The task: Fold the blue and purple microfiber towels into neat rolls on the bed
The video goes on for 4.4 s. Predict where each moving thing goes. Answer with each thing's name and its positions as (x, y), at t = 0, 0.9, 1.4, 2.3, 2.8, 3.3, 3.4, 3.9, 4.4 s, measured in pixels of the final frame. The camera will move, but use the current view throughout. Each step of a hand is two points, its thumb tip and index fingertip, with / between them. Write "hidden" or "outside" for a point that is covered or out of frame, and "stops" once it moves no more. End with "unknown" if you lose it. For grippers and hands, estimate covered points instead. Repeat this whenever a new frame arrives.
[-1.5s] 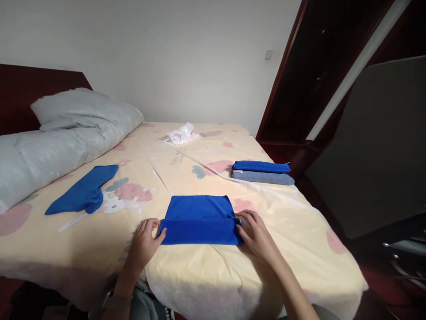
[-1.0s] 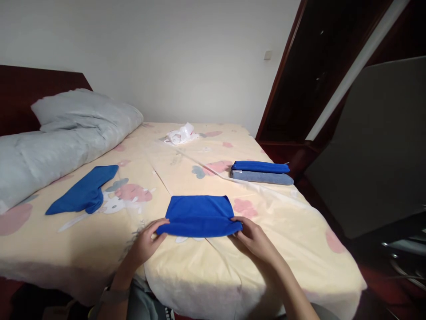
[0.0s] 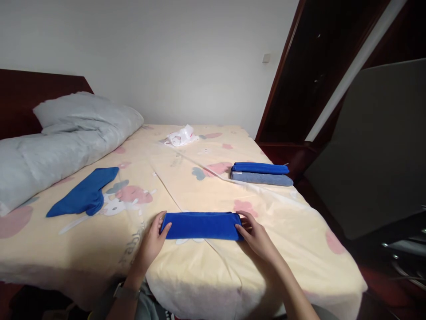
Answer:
royal blue microfiber towel: (201, 226) (200, 219) (245, 188) (259, 164) stops
lighter blue microfiber towel: (85, 193) (85, 193) (85, 193) (85, 193) (85, 193) (131, 229) (164, 268) hidden hidden
left hand: (168, 223)/(165, 212) (163, 218)/(164, 217) (214, 185)/(212, 180) (220, 170)/(220, 166) (86, 217)/(78, 210) (170, 228)/(175, 221) (203, 264)/(211, 256) (194, 317)/outside outside
right hand: (238, 224)/(236, 213) (238, 216)/(235, 209) (281, 182)/(278, 177) (304, 181)/(301, 177) unknown

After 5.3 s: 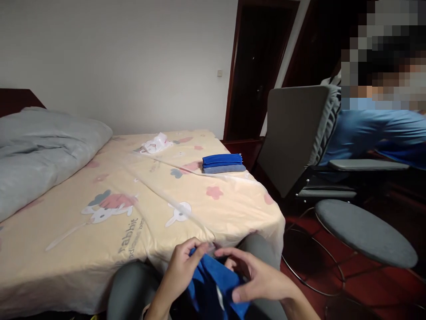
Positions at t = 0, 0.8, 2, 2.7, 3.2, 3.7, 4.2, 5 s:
lighter blue microfiber towel: (214, 286) (216, 285) (175, 139) (180, 193) (180, 198) stops
left hand: (208, 243)/(205, 258) (193, 257)/(199, 253) (100, 15)/(89, 18) (157, 225)/(158, 226) (157, 224)/(157, 229) (160, 231)/(158, 230) (161, 230)/(159, 234) (157, 240)/(162, 232)
right hand: (229, 302)/(213, 258) (212, 269)/(211, 264) (191, 28)/(195, 46) (209, 205)/(207, 211) (208, 209)/(211, 214) (211, 207)/(216, 214) (210, 211)/(218, 216) (212, 220)/(205, 215)

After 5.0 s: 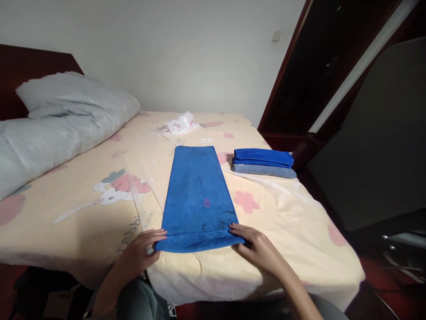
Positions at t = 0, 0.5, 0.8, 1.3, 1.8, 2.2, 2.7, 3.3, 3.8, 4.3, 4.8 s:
lighter blue microfiber towel: (198, 198) (198, 190) (197, 190) (196, 195) (196, 195) (196, 190) (197, 185) (197, 193) (197, 184) stops
left hand: (160, 248)/(168, 238) (168, 225)/(162, 231) (162, 225)/(158, 235) (159, 230)/(155, 240) (168, 240)/(171, 235) (160, 231)/(166, 224) (164, 210)/(162, 204) (161, 220)/(162, 215) (161, 215)/(163, 210) (163, 207)/(159, 199) (164, 209)/(167, 202)
right hand: (238, 243)/(228, 231) (233, 215)/(232, 216) (238, 216)/(232, 216) (235, 224)/(232, 224) (232, 237)/(223, 229) (234, 220)/(229, 216) (233, 207)/(230, 209) (234, 214)/(231, 210) (233, 211)/(229, 206) (232, 209)/(228, 199) (230, 211)/(226, 199)

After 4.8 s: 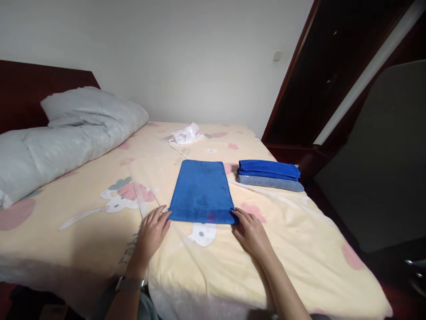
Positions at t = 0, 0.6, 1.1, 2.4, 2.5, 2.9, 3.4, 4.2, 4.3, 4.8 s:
lighter blue microfiber towel: (202, 193) (204, 198) (204, 198) (204, 199) (204, 199) (206, 211) stops
left hand: (169, 219)/(172, 212) (164, 227)/(171, 220) (170, 223)/(171, 218) (170, 221)/(169, 208) (171, 219)/(170, 209) (170, 227)/(167, 219) (170, 229)/(175, 219) (172, 223)/(169, 212) (173, 225)/(171, 215) (168, 226)/(173, 217)
right hand: (236, 224)/(232, 211) (242, 231)/(236, 224) (241, 217)/(237, 214) (241, 220)/(236, 215) (241, 219)/(237, 215) (244, 226)/(241, 222) (242, 233)/(236, 220) (244, 224)/(243, 214) (244, 225)/(242, 216) (241, 232)/(234, 217)

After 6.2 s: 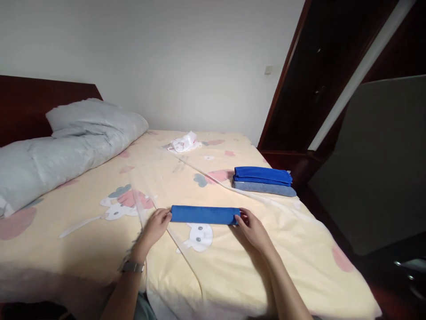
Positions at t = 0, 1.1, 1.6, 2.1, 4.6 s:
royal blue microfiber towel: (262, 172) (262, 172) (262, 172) (253, 172) outside
lighter blue microfiber towel: (205, 215) (240, 179) (260, 170) (253, 169) outside
royal blue microfiber towel: (262, 180) (262, 180) (262, 180) (253, 177) outside
gray-purple microfiber towel: (264, 188) (264, 188) (264, 188) (253, 183) outside
left hand: (169, 213)/(172, 213) (209, 171)/(200, 169) (240, 170)/(235, 169) (240, 169)/(236, 166) outside
right hand: (239, 216)/(237, 210) (279, 177)/(282, 175) (284, 176)/(284, 174) (261, 187)/(254, 164) outside

